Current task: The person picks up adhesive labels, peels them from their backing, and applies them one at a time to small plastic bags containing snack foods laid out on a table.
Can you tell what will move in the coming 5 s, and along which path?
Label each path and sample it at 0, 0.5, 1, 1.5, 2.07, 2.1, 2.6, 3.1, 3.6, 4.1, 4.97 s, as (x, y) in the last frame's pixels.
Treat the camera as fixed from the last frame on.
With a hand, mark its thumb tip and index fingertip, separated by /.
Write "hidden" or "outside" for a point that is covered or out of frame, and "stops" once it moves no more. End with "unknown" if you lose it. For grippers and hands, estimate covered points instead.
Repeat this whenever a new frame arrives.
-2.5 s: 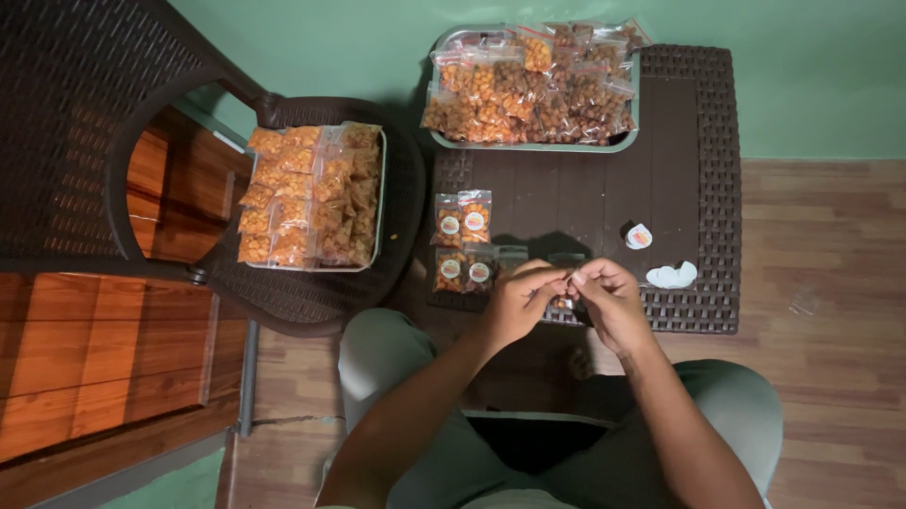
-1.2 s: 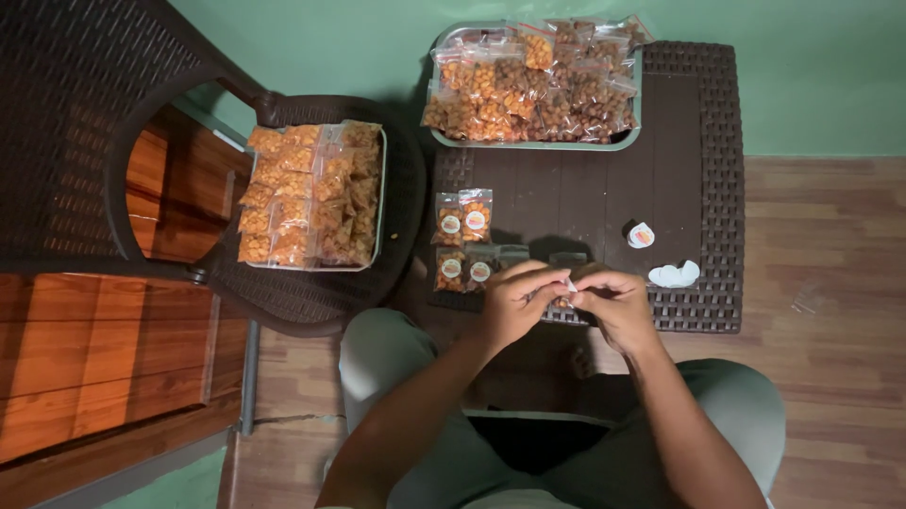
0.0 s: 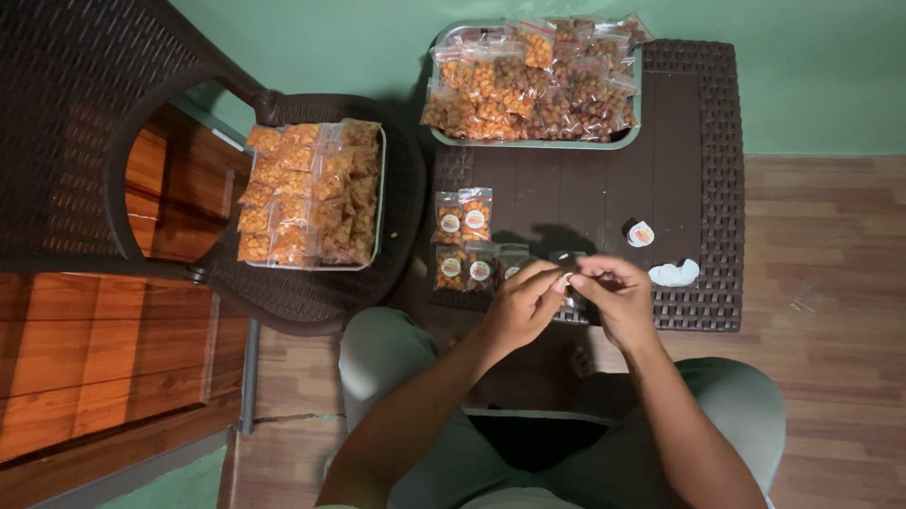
left hand: (563, 280)/(572, 273) (562, 279)/(564, 269) (563, 274)/(571, 277) (566, 278)/(570, 272) (561, 271)/(565, 267) (562, 270)/(564, 266) (561, 265)/(555, 250) (564, 276)/(568, 257) stops

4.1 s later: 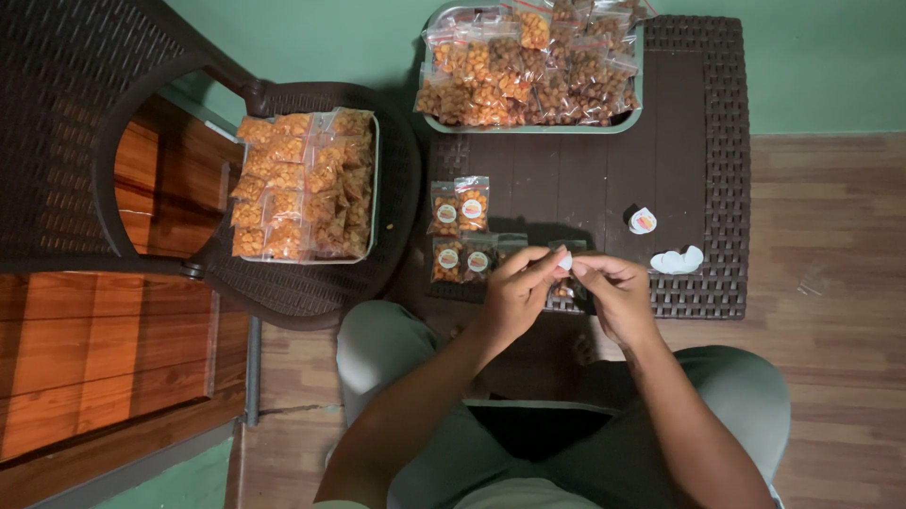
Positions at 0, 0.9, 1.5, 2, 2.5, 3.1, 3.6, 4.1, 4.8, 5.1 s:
small round sticker label with white backing: (565, 262) (565, 263) (565, 263) (566, 263) (566, 264) (567, 263) (570, 262) (567, 267) (572, 278) (573, 278)
left hand: (558, 266)/(566, 248) (565, 269)/(569, 251) (564, 270)/(570, 251) (561, 269)/(569, 252) (560, 269)/(569, 256) (560, 268)/(569, 254) (563, 269)/(571, 254) (559, 269)/(572, 264) stops
right hand: (567, 261)/(564, 256) (568, 262)/(566, 258) (568, 262)/(566, 258) (564, 265)/(564, 258) (564, 268)/(565, 261) (566, 265)/(566, 259) (565, 266)/(566, 260) (573, 273)/(570, 274) (578, 284)/(570, 285) (578, 285)/(571, 286)

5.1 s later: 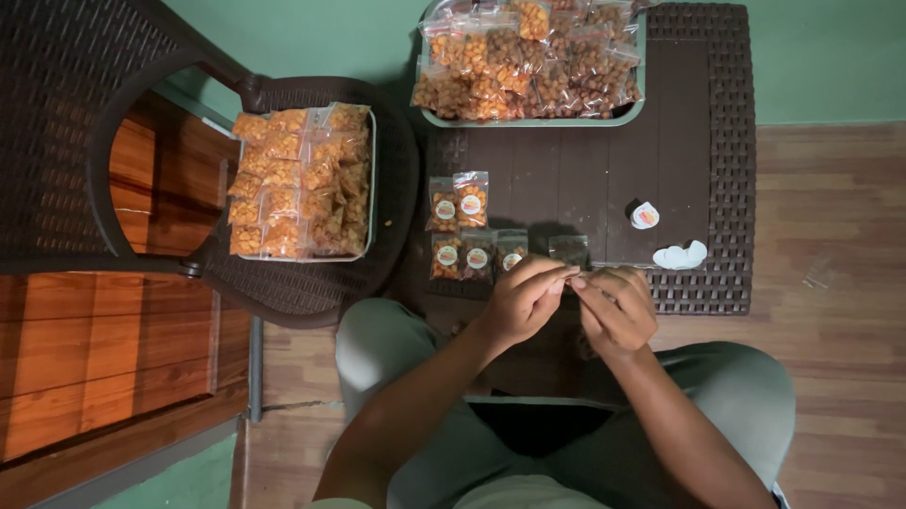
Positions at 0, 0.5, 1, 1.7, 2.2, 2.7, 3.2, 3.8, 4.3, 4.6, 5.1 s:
small round sticker label with white backing: (572, 276) (570, 276) (570, 277) (577, 282) (576, 278) (588, 262) (598, 257) (583, 259) (547, 266) (572, 267) (590, 268)
left hand: (561, 278)/(575, 267) (559, 275)/(574, 268) (558, 281)/(569, 273) (565, 280)/(578, 276) (567, 268)/(577, 260) (583, 259)/(582, 245) (591, 263)/(593, 246) (574, 266)/(584, 253) (540, 262)/(546, 259) (560, 276)/(562, 268) (575, 273)/(576, 268)
right hand: (578, 283)/(571, 284) (577, 287)/(571, 288) (577, 286)/(572, 282) (577, 279)/(580, 277) (580, 279)/(580, 281) (593, 269)/(598, 272) (602, 261)/(604, 253) (586, 264)/(599, 255) (559, 265)/(561, 273) (584, 263)/(585, 265) (595, 266)/(601, 259)

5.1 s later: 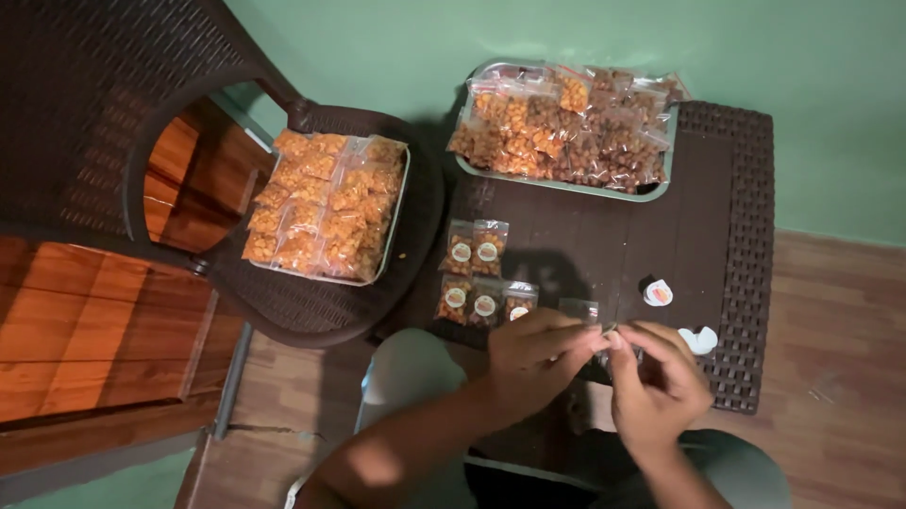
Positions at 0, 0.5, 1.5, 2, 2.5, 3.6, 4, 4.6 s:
left hand: (593, 338)/(596, 332) (597, 347)/(607, 342) stops
right hand: (614, 335)/(621, 328) (614, 348)/(620, 333) (617, 353)/(620, 338) (619, 355)/(618, 344) (620, 356)/(620, 346) (617, 357)/(617, 347) stops

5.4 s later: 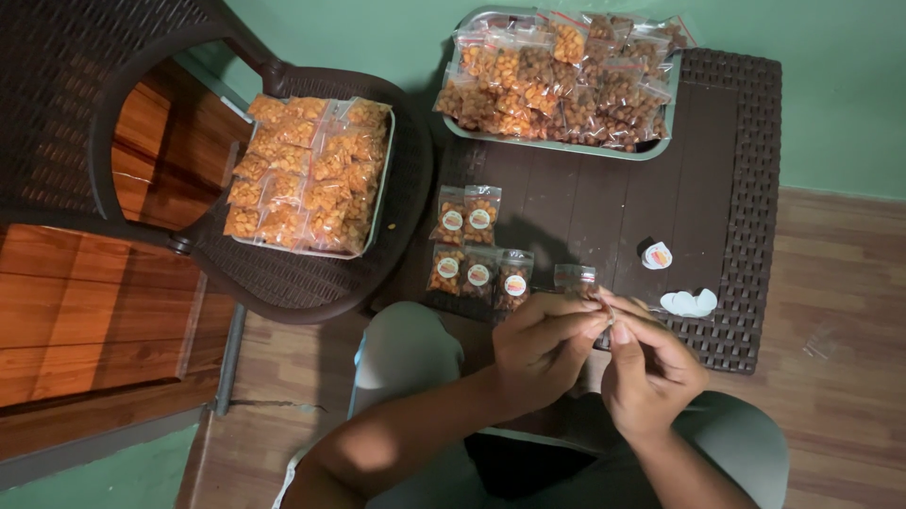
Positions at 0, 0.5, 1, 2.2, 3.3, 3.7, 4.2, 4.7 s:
right hand: (617, 324)/(612, 313) (620, 327)/(615, 321) (616, 327)/(613, 316) (620, 326)/(615, 320) (622, 327)/(616, 321) (622, 326)/(615, 320) (618, 315)/(617, 304) (614, 324)/(667, 314)

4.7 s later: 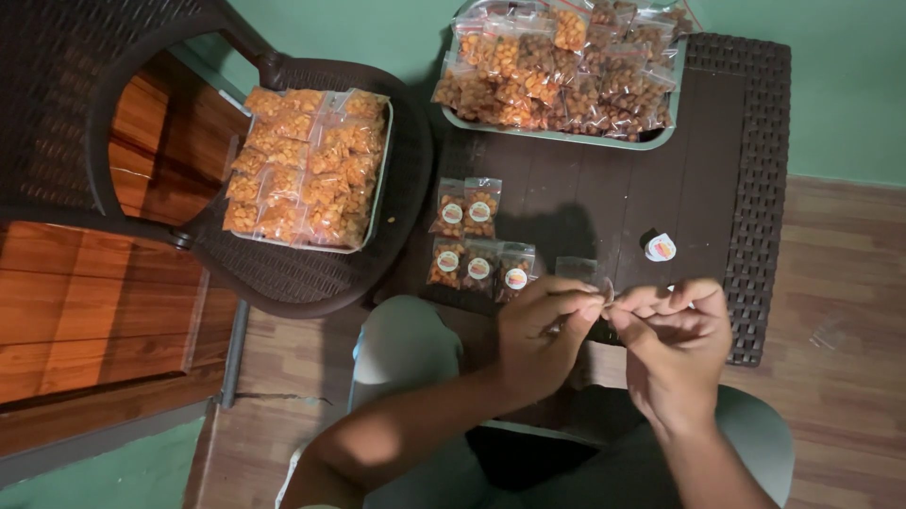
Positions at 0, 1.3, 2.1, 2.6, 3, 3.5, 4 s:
small round sticker label with white backing: (609, 296) (610, 297) (612, 297) (609, 311) (616, 321) (620, 328) (621, 330)
left hand: (593, 302)/(601, 304) (593, 304)/(604, 304) (593, 308)/(602, 303) (587, 317)/(599, 307) (601, 323)/(610, 318) (596, 332)/(610, 330) (596, 335)/(606, 334)
right hand: (615, 317)/(669, 307) (622, 314)/(677, 304) (618, 309)/(659, 302) (618, 321)/(624, 322) (618, 325)/(626, 328) (625, 338)/(625, 338) (622, 340)/(623, 343)

